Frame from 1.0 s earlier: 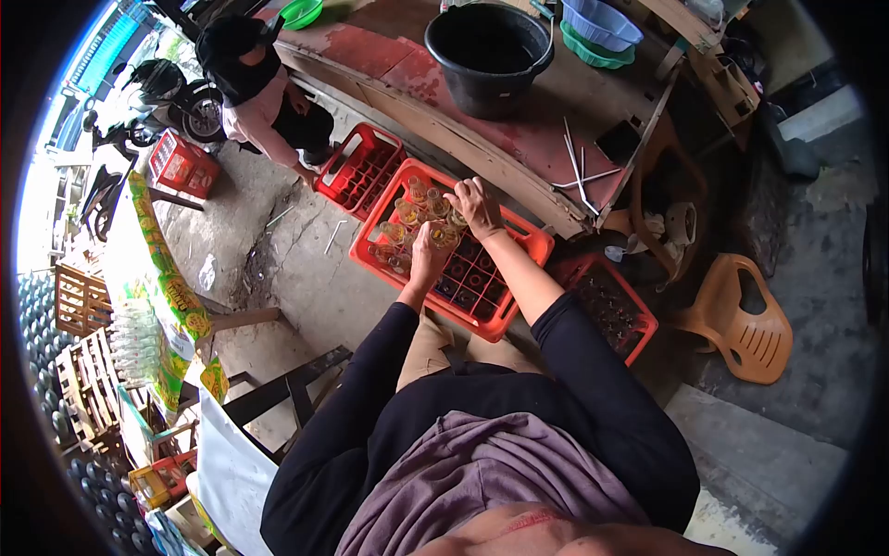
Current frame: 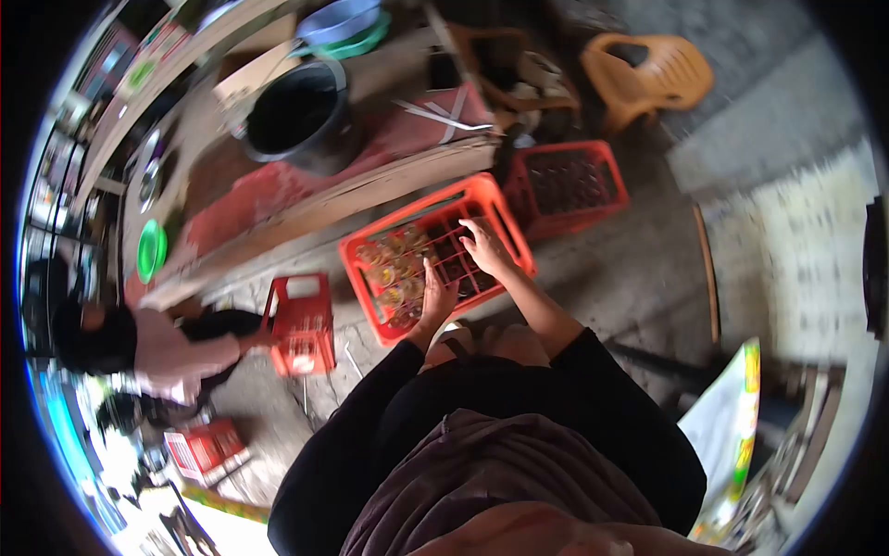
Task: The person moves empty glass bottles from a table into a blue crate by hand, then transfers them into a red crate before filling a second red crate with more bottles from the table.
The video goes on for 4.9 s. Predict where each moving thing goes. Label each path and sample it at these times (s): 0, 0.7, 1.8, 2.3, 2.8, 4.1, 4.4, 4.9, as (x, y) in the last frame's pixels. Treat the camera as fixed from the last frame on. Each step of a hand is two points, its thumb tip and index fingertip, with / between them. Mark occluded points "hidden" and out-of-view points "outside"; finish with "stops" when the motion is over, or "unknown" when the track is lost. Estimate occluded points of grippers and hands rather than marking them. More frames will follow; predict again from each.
clear glass bottle with yellow label: hidden hidden (703, 549) (706, 543) (717, 466) (421, 279) stops
clear glass bottle with yellow label: hidden hidden outside outside (692, 517) (432, 311) stops
left hand: (458, 278)/(427, 252) (580, 341)/(588, 326) (712, 555)/outside (710, 551)/(721, 548) (745, 468)/(751, 452) (436, 281)/(433, 266) (440, 280)/(436, 270) (437, 287)/(440, 274)
right hand: (464, 236)/(465, 219) (729, 436)/(735, 430) outside outside (721, 526)/(718, 532) (436, 327)/(446, 321) (431, 311)/(440, 301) (438, 311)/(443, 293)

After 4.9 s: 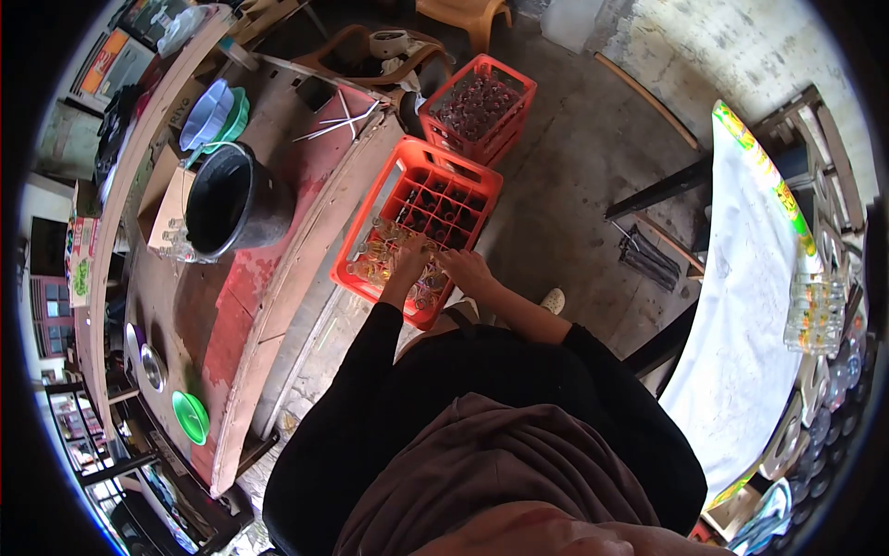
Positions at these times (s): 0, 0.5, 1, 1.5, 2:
right hand: (446, 266)/(439, 249) (452, 270)/(445, 249) (466, 273)/(453, 252) (529, 316)/(527, 305) (540, 299)/(540, 291)

